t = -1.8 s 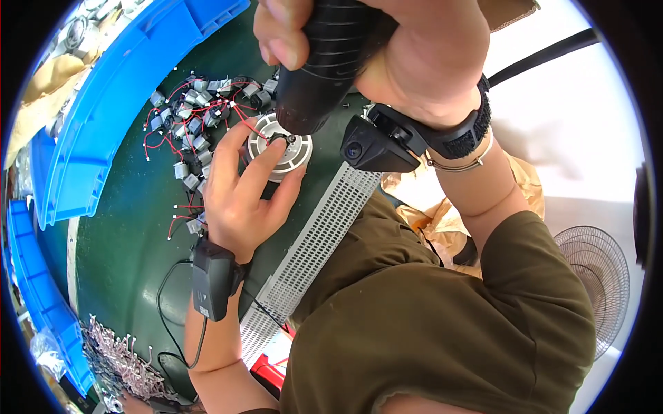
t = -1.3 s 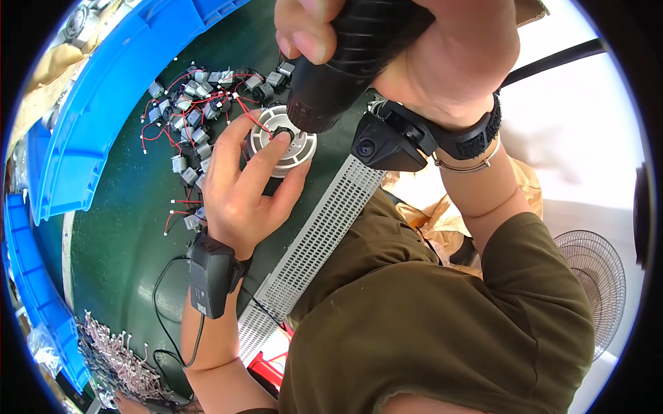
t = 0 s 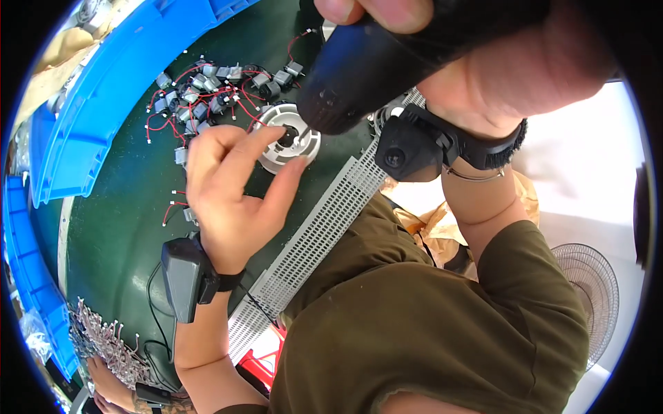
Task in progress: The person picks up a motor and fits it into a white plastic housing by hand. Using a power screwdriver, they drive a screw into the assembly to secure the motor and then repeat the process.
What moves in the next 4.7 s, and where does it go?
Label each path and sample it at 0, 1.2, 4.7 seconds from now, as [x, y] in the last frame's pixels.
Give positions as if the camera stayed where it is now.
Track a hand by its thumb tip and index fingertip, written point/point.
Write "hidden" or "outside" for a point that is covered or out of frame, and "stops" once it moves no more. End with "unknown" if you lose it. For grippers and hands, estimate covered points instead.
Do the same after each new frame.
left hand: [289, 164]/[275, 133] [294, 152]/[293, 145] [238, 194]/[203, 165]

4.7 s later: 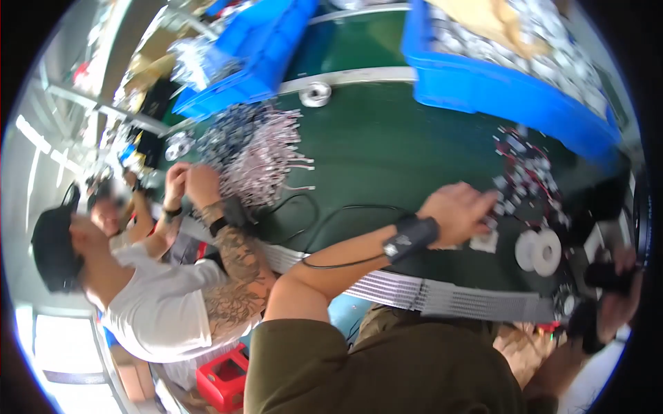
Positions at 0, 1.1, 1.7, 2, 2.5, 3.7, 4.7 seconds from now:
black power screwdriver: hidden [584, 105] [584, 105] [584, 105] [584, 105] [571, 73] [609, 263]
round white plastic housing: hidden hidden hidden [503, 64] [575, 268] [568, 257] [555, 253]
small grey motor with wires: hidden [514, 180] [554, 231] [588, 252] [586, 260] [553, 249] [531, 239]
left hand: [480, 229]/[489, 194] [498, 164]/[495, 157] [475, 53]/[460, 38] [485, 82]/[481, 55] [529, 258]/[553, 237] [524, 254]/[542, 245] [511, 245]/[531, 239]

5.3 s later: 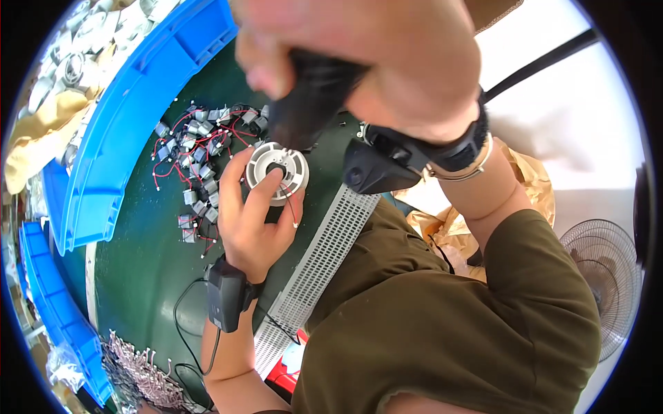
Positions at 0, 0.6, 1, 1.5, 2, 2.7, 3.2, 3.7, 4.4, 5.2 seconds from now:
black power screwdriver: [314, 93] [295, 95] [289, 96] [305, 62] [281, 52] [86, 47] stops
round white plastic housing: [277, 173] [283, 170] [284, 170] [258, 173] [122, 306] stops
small grey motor with wires: [276, 171] [280, 168] [283, 167] [256, 174] [172, 249] [124, 306] stops
small grey motor with wires: hidden hidden hidden hidden hidden [162, 204] [158, 196] [231, 188] [272, 124] [284, 139]
left hand: [289, 189]/[277, 170] [293, 186]/[279, 168] [298, 189]/[283, 168] [276, 191]/[258, 172] [168, 242]/[145, 224] [174, 217]/[147, 202] [158, 219]/[137, 209] [134, 65]/[114, 66] [269, 164]/[259, 154] [295, 206]/[248, 142]
right hand: [243, 7]/outside [195, 84]/[170, 17] [194, 92]/[167, 24] unknown

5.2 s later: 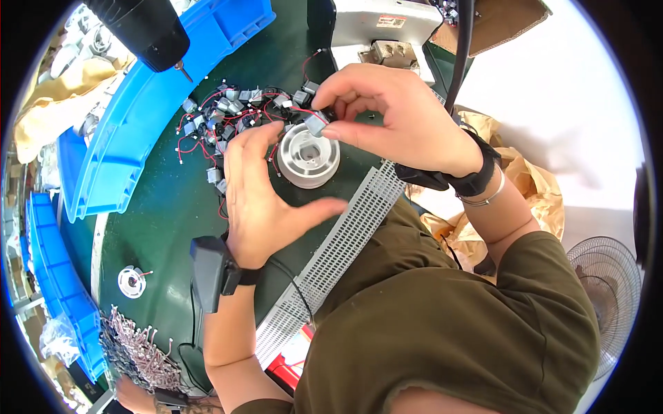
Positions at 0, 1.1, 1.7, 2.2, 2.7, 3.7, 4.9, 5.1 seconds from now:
black power screwdriver: [140, 29] [133, 29] [442, 34] [425, 39] [386, 58] [390, 82] [418, 21] [412, 20]
round white plastic housing: [308, 153] [301, 158] [299, 160] [301, 161] [304, 154] [346, 132] [279, 127] [275, 141]
small grey motor with wires: [316, 123] [299, 157] [307, 152] [308, 154] [306, 150] hidden hidden hidden
left hand: [318, 192]/[278, 124] [318, 181]/[317, 154] [306, 189]/[300, 160] [305, 189]/[301, 159] [314, 181]/[305, 154] [358, 163]/[341, 151] [306, 139]/[283, 123] [302, 147]/[278, 130]

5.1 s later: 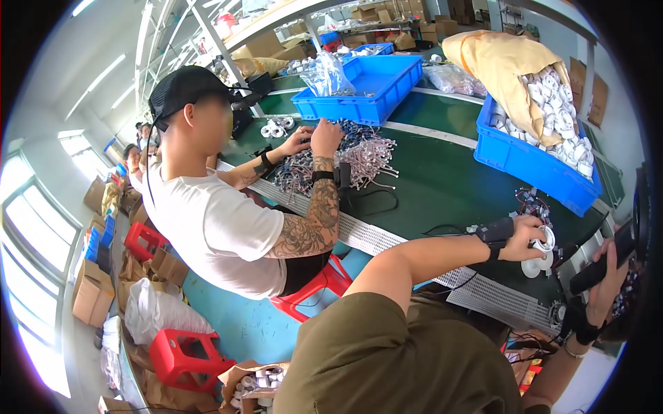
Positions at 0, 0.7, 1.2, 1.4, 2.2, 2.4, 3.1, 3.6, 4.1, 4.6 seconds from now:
black power screwdriver: [604, 264] [602, 264] [602, 267] [616, 264] [617, 271] [621, 261] [568, 144] stops
round white plastic housing: [543, 239] [508, 196] [512, 208] [511, 197] [442, 160] stops
round white plastic housing: hidden hidden hidden hidden hidden hidden [511, 176] [510, 199] [528, 240] [534, 253]
small grey motor with wires: hidden [508, 196] hidden hidden hidden [442, 161] stops
small grey motor with wires: hidden hidden hidden hidden hidden hidden [526, 212] [541, 199] [552, 238] [565, 247]
left hand: [537, 258]/[542, 241] [511, 211]/[509, 197] [511, 221]/[511, 208] [506, 212]/[504, 200] [501, 120]/[500, 115] [493, 135]/[494, 127] [507, 178]/[511, 156] [502, 175]/[523, 195] [519, 224]/[545, 239] [523, 268]/[542, 240]
right hand: [610, 246]/[612, 228] [607, 244]/[609, 228] [603, 245]/[607, 228] [602, 245]/[609, 225] [599, 226]/[607, 217] [595, 218]/[606, 202] [531, 221]/[530, 211] [541, 209]/[545, 197] [552, 250]/[557, 234] [564, 259]/[569, 244]

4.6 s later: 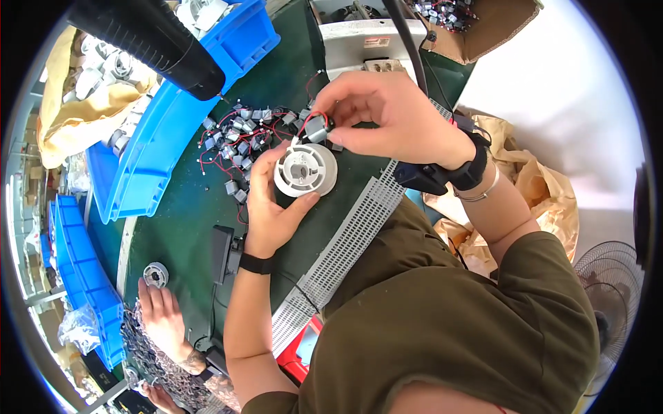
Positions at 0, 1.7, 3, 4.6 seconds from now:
black power screwdriver: [150, 41] outside [410, 56] [323, 107]
small grey motor with wires: [316, 128] [305, 172] [304, 174] hidden
left hand: [318, 197]/[285, 148] [310, 193]/[305, 170] [309, 196]/[305, 170] unknown
right hand: [338, 138]/[316, 116] outside [382, 18]/outside [250, 94]/[253, 33]

